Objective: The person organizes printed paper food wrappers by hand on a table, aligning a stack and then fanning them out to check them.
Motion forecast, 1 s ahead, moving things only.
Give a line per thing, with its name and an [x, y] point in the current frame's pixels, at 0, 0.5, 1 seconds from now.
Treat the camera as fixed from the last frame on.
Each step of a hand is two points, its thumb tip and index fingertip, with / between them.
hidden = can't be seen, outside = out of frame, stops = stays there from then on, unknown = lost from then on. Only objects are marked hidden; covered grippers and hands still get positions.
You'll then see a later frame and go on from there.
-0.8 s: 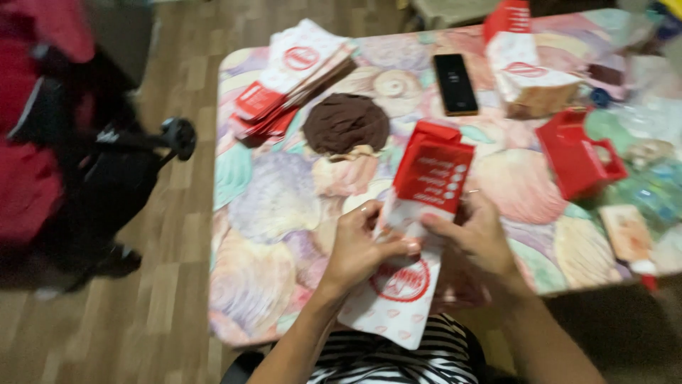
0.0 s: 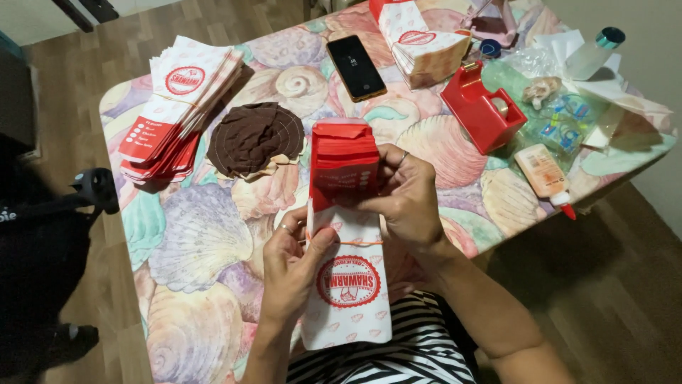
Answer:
rubber-banded stack of red and white shawarma wrappers: [345, 235] [344, 234] [339, 202]
left hand: [330, 231]/[326, 213] [320, 213]/[314, 210] [327, 190]/[303, 181]
right hand: [342, 208]/[353, 162] [341, 223]/[341, 199] [334, 197]/[345, 171]

